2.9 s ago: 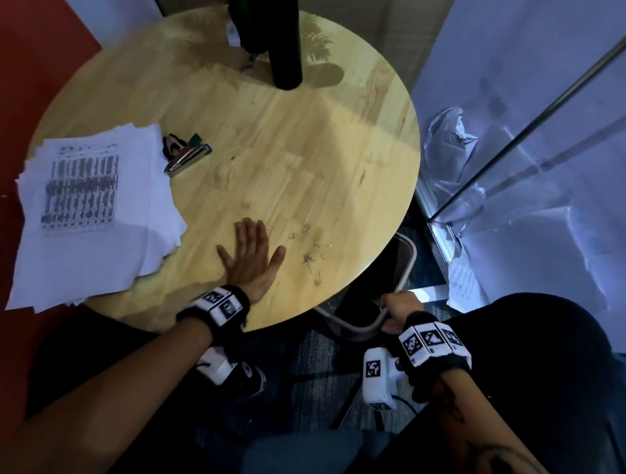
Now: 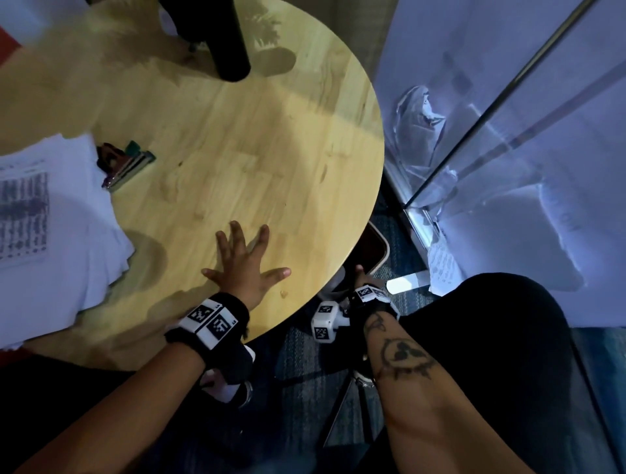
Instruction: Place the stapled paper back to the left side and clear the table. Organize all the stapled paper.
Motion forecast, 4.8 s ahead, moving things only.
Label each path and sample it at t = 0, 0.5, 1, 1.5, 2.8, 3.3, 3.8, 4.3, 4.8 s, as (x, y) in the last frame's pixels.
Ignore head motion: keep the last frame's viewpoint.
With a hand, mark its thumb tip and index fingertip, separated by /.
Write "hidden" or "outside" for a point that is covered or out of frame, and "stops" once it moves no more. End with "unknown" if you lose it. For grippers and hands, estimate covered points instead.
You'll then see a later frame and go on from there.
stack of printed papers: (49, 239) (49, 239) (88, 237) (97, 238) (104, 228) (249, 204) (251, 218) (226, 106) (217, 131)
left hand: (289, 268)/(266, 224) (109, 209)/(119, 216) outside (3, 258)/outside outside/(8, 235) (171, 227)/(173, 204) (183, 223)/(169, 207) (109, 155)/(100, 124) (4, 82)/outside
right hand: (361, 268)/(370, 279) (181, 209)/(213, 193) (59, 230)/(125, 205) (79, 231)/(91, 214) (94, 207)/(114, 189) (252, 204)/(270, 185) (281, 201)/(300, 191) (265, 141)/(272, 99) (238, 120)/(264, 82)

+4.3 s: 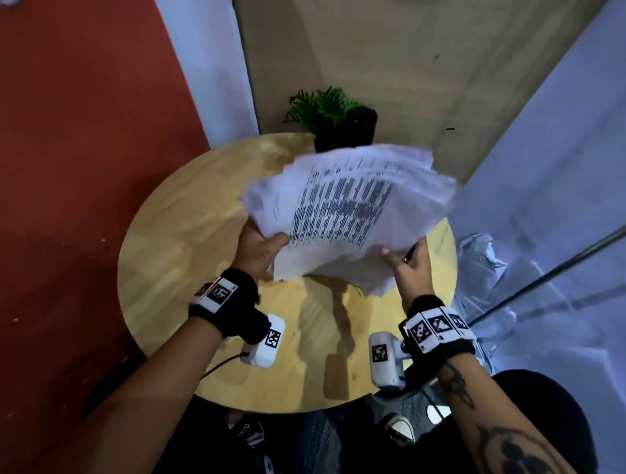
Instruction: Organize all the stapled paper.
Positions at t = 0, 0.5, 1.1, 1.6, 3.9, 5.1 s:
stack of printed papers: (344, 217) (339, 235) (342, 231) (339, 214) (271, 216) (380, 233)
left hand: (289, 237)/(285, 216) (297, 203)/(262, 184) (290, 174)/(268, 171) (286, 209)/(266, 190) (191, 185)/(199, 173) (400, 212)/(396, 183)
right hand: (380, 252)/(396, 229) (373, 237)/(395, 219) (374, 220)/(398, 228) (380, 209)/(401, 227) (402, 235)/(403, 236) (375, 264)/(375, 266)

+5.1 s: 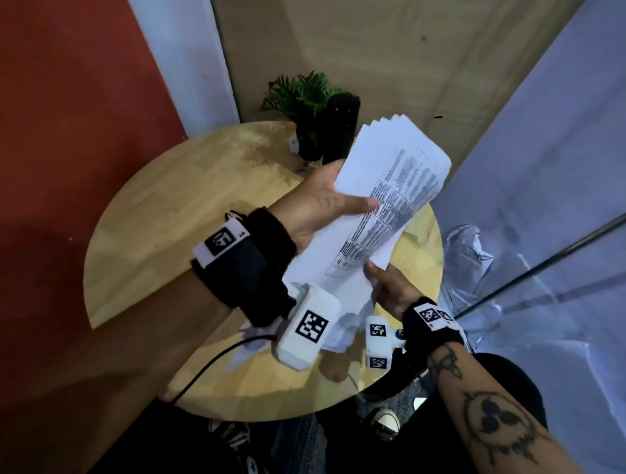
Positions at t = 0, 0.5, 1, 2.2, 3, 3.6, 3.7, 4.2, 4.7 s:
stack of printed papers: (357, 235) (340, 189) (319, 304) (306, 213) (321, 219) (312, 246) (310, 250) (309, 249) (300, 244)
left hand: (378, 211)/(375, 178) (343, 113)/(353, 110) (293, 255)/(284, 239) (274, 218)/(260, 208) (283, 201)/(264, 199) (240, 161)/(209, 154) (234, 160)/(207, 158) (273, 238)/(237, 211) (257, 233)/(226, 224)
right hand: (357, 263)/(358, 265) (350, 290)/(364, 294) (359, 303)/(359, 307) (348, 241)/(357, 226) (366, 224)/(375, 230) (364, 222)/(379, 177) (365, 223)/(377, 179) (365, 239)/(371, 232) (354, 241)/(389, 215)

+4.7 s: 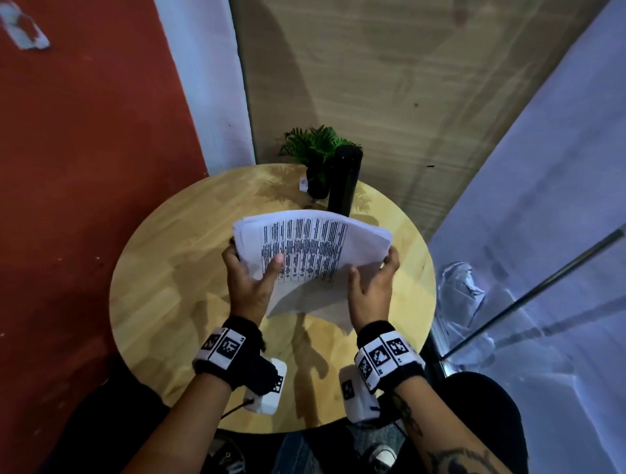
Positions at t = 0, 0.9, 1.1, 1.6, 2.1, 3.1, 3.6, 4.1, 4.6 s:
stack of printed papers: (311, 266) (306, 269) (305, 264) (280, 264) (202, 323) (225, 323) (236, 302) (283, 272) (299, 278)
green and metal stapler: (259, 251) (259, 251) (259, 251) (259, 251) (259, 251) (303, 272) (307, 256) (371, 242) (376, 275)
left hand: (278, 253)/(250, 246) (269, 268)/(248, 250) (261, 264)/(243, 248) (237, 272)/(230, 259) (169, 333)/(164, 332) (184, 333)/(169, 339) (196, 305)/(186, 298) (236, 271)/(227, 248) (247, 281)/(240, 269)
right hand: (357, 265)/(386, 245) (356, 270)/(355, 276) (349, 275)/(349, 275) (336, 274)/(339, 278) (265, 301)/(267, 291) (291, 247)/(299, 243) (289, 238)/(288, 239) (337, 231)/(344, 225) (350, 271)/(361, 264)

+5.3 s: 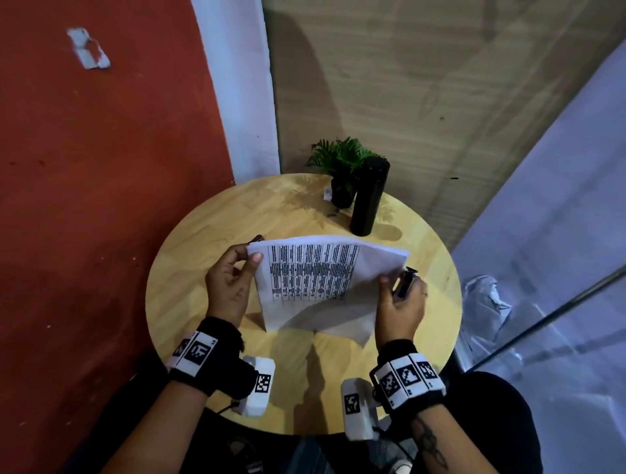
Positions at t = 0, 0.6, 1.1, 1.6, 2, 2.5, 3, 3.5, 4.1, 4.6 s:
stack of printed papers: (321, 285) (302, 289) (297, 290) (332, 277) (329, 275) (328, 266) (334, 256) (308, 289) (307, 290) (319, 279)
green and metal stapler: (404, 283) (331, 223) (293, 224) (276, 230) (257, 241) (266, 231) (288, 217) (395, 192) (379, 281) (385, 267)
left hand: (259, 253)/(258, 256) (258, 261)/(255, 265) (261, 263)/(260, 269) (264, 267)/(264, 269) (260, 273)/(263, 273) (270, 260)/(276, 268) (286, 249)/(285, 258) (275, 241)/(272, 255) (262, 236)/(262, 244) (273, 226)/(266, 224)
right hand: (384, 274)/(392, 275) (321, 193)/(323, 203) (271, 207)/(288, 219) (259, 223)/(276, 224) (246, 233)/(266, 232) (251, 221)/(271, 232) (269, 204)/(283, 222) (382, 172)/(361, 189) (355, 280)/(361, 267) (363, 265)/(372, 263)

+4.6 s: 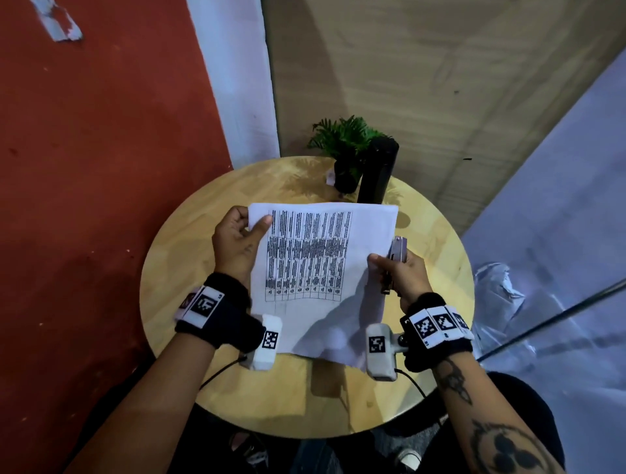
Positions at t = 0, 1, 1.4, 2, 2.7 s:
stack of printed papers: (321, 279) (325, 314) stops
green and metal stapler: (394, 262) (379, 279) (385, 272) (323, 278) (325, 286)
left hand: (270, 218)/(262, 217) (295, 254)/(281, 248) (310, 302)/(309, 269) (308, 299)/(310, 270) (303, 339)/(313, 329)
right hand: (370, 259)/(380, 257) (368, 282)/(376, 284) (370, 275)/(383, 275) (318, 281)/(330, 273) (358, 334)/(355, 330)

